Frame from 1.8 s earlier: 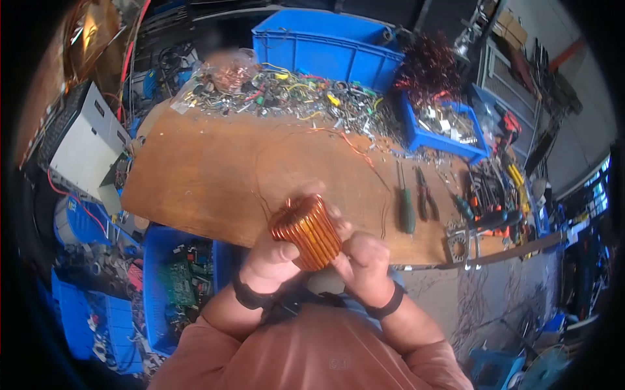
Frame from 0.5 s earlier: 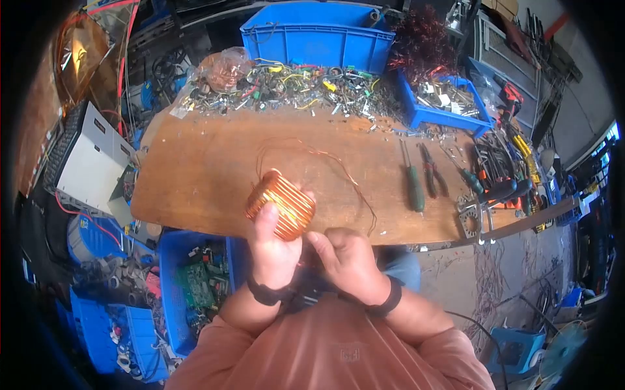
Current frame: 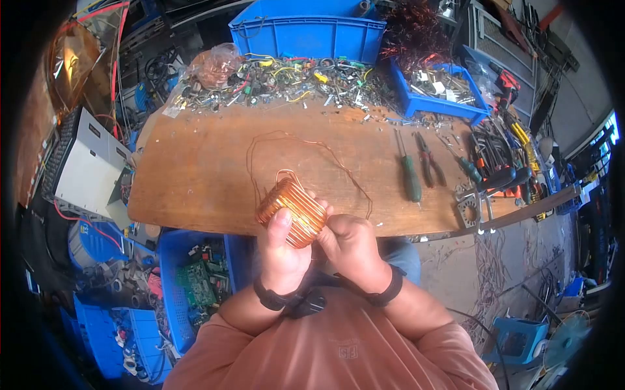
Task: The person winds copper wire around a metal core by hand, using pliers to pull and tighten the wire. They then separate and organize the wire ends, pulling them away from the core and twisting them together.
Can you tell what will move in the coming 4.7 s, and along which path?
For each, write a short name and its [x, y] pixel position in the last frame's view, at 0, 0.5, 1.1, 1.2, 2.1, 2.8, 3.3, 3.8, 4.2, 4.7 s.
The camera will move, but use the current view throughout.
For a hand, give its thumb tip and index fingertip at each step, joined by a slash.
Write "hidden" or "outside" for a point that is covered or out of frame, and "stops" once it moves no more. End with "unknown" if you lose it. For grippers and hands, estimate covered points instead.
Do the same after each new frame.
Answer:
copper-wound toroidal core: [292, 212] [284, 203] [300, 210] [306, 215] [240, 205] [268, 203] [229, 207] [227, 200] [244, 200] [210, 205]
loose length of copper wire: [320, 145] [332, 143] [348, 153] [347, 153] [328, 119] [330, 146] [327, 132] [317, 141] [278, 124] [295, 115]
left hand: [277, 212]/[298, 185] [260, 204]/[288, 173] [275, 209]/[304, 182] [281, 215]/[311, 188] [207, 217]/[241, 170] [240, 201]/[266, 175] [189, 205]/[238, 172] [191, 199]/[231, 167] [208, 197]/[245, 169] [169, 209]/[214, 169]
right hand: [311, 229]/[319, 230] [326, 252]/[332, 253] [318, 238]/[325, 234] [319, 233]/[326, 231] [312, 246]/[330, 239] [295, 227]/[309, 219] [343, 239]/[349, 228] [317, 230]/[341, 227] [283, 222]/[304, 216] [316, 254]/[330, 234]

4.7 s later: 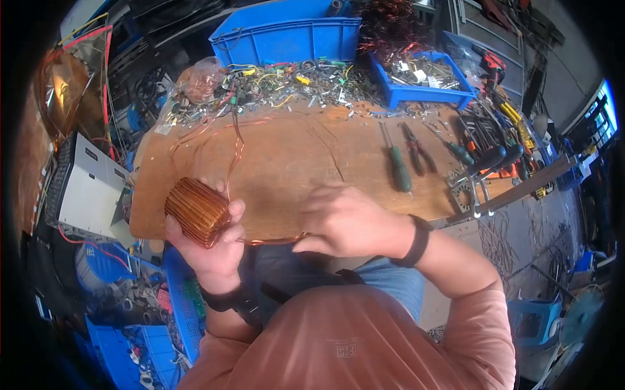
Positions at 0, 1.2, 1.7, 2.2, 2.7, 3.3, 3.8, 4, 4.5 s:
copper-wound toroidal core: [198, 212] [228, 210] [212, 217] [227, 211] [242, 213] [265, 205] [294, 218] [298, 226] [300, 224]
loose length of copper wire: [269, 119] [295, 131] [312, 134] [313, 122] [294, 135] [267, 127] [312, 128] [302, 122] [373, 135]
left hand: [162, 218]/[200, 178] [191, 211]/[231, 178] [177, 216]/[220, 182] [192, 214]/[231, 176] [208, 230]/[231, 173] [297, 216]/[255, 175] [312, 224]/[292, 199] [309, 233]/[297, 208] [313, 235]/[300, 205]
right hand: [302, 250]/[314, 229] [284, 239]/[301, 219] [337, 244]/[346, 231] [310, 224]/[328, 221] [269, 229]/[283, 224] [314, 213]/[321, 180] [328, 186]/[315, 214] [382, 144]/[379, 177] [383, 118]/[369, 131]

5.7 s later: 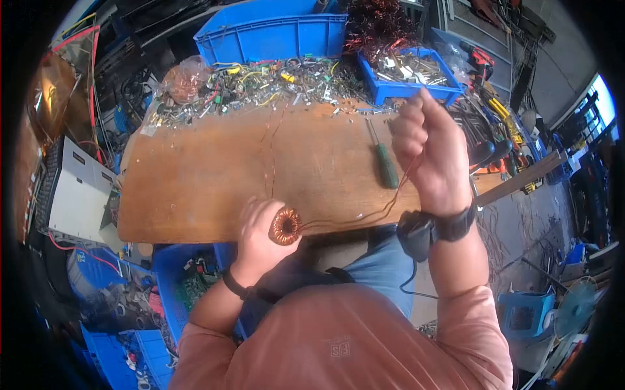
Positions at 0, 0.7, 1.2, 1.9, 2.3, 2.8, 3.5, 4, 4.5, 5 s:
copper-wound toroidal core: [285, 225] [288, 219] [272, 220] [226, 217] [230, 213] [242, 208] [246, 197] [212, 183] [229, 197] [258, 204]
loose length of copper wire: [402, 182] [350, 153] [398, 142] [194, 170] [202, 144] [223, 139] [233, 132] [215, 121] [240, 126] [256, 130]
left hand: [294, 232]/[284, 207] [303, 220]/[291, 204] [289, 228]/[268, 201] [201, 211]/[216, 189] [203, 204]/[221, 190] [214, 196]/[243, 186] [219, 181]/[245, 176] [206, 174]/[202, 169] [212, 190]/[219, 172] [237, 200]/[244, 181]
right hand: [426, 89]/[422, 102] [327, 184]/[314, 207] [470, 52]/[471, 96] [207, 184]/[216, 173] [234, 200]/[234, 188] [278, 219]/[279, 199] [263, 219]/[275, 206] [241, 193]/[262, 197] [261, 217]/[280, 218] [285, 226]/[301, 229]

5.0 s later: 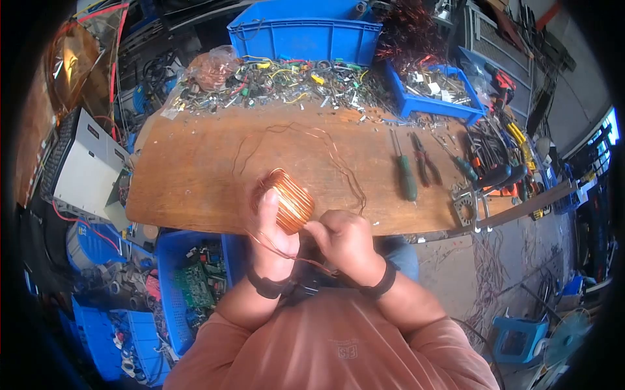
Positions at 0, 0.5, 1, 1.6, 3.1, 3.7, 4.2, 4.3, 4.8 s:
copper-wound toroidal core: [286, 200] [290, 207] [290, 207] [268, 198] [278, 212] [259, 203] [267, 205] [281, 211] [257, 208]
loose length of copper wire: [291, 127] [288, 127] [291, 125] [286, 127] [295, 131] [290, 164] [292, 164] [296, 169] [282, 160]
left hand: [266, 193]/[273, 175] [270, 200]/[279, 181] [275, 201]/[288, 186] [240, 187]/[267, 178] [251, 210]/[268, 180] [226, 192]/[253, 177] [238, 197]/[264, 182] [248, 200]/[274, 186] [225, 195]/[257, 179]
right hand: [308, 225]/[323, 230] [310, 228]/[323, 232] [312, 226]/[325, 232] [318, 243]/[327, 242] [301, 245]/[306, 249] [317, 258]/[321, 249] [304, 243]/[310, 239] [299, 239]/[304, 234] [318, 244]/[329, 231]

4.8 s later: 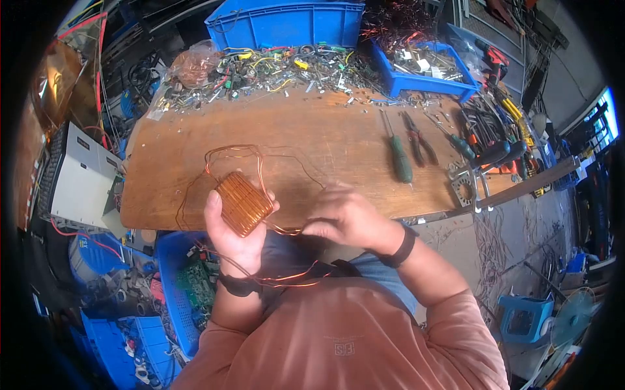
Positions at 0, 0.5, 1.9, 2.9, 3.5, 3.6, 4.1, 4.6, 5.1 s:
copper-wound toroidal core: [241, 203] [239, 200] [232, 198] [239, 197] [228, 193] [234, 193] [253, 204] [230, 203] [201, 198]
loose length of copper wire: [264, 150] [267, 159] [268, 143] [274, 142] [275, 148] [288, 143] [287, 111] [279, 104] [253, 111]
left hand: [206, 192]/[239, 173] [207, 196]/[233, 173] [195, 184]/[233, 167] [206, 187]/[236, 173] [192, 187]/[229, 164] [195, 190]/[233, 161] [212, 185]/[237, 179] [193, 179]/[212, 178] [167, 180]/[186, 165]
right hand: [309, 235]/[319, 221] [292, 235]/[318, 226] [314, 233]/[317, 230] [288, 238]/[290, 228] [305, 237]/[307, 229] [298, 231]/[300, 223] [278, 216]/[297, 200] [296, 217]/[303, 200] [277, 213]/[292, 209]

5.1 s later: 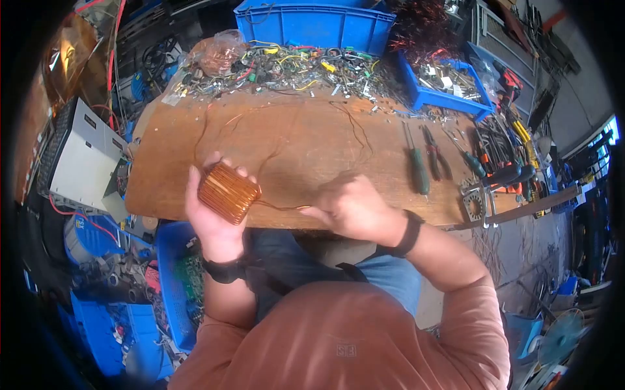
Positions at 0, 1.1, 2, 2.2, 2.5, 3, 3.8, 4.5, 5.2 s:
copper-wound toroidal core: [228, 192] [221, 198] [248, 200] [237, 200] [256, 199] [260, 204] [273, 202] [275, 206] [247, 199]
loose length of copper wire: [293, 109] [320, 112] [332, 119] [331, 112] [337, 117] [353, 115] [345, 117] [360, 130] [348, 130]
left hand: [192, 169]/[217, 155] [190, 169]/[217, 161] [209, 173]/[235, 166] [203, 169]/[227, 165] [221, 169]/[250, 156] [226, 174]/[256, 160] [239, 176]/[269, 161] [240, 175]/[268, 166] [210, 170]/[244, 159]
right hand: [308, 214]/[322, 211] [319, 228]/[341, 228] [303, 230]/[311, 219] [334, 232]/[344, 221] [320, 229]/[334, 226] [310, 225]/[322, 223] [311, 224]/[325, 223] [324, 232]/[333, 217] [303, 231]/[324, 234]

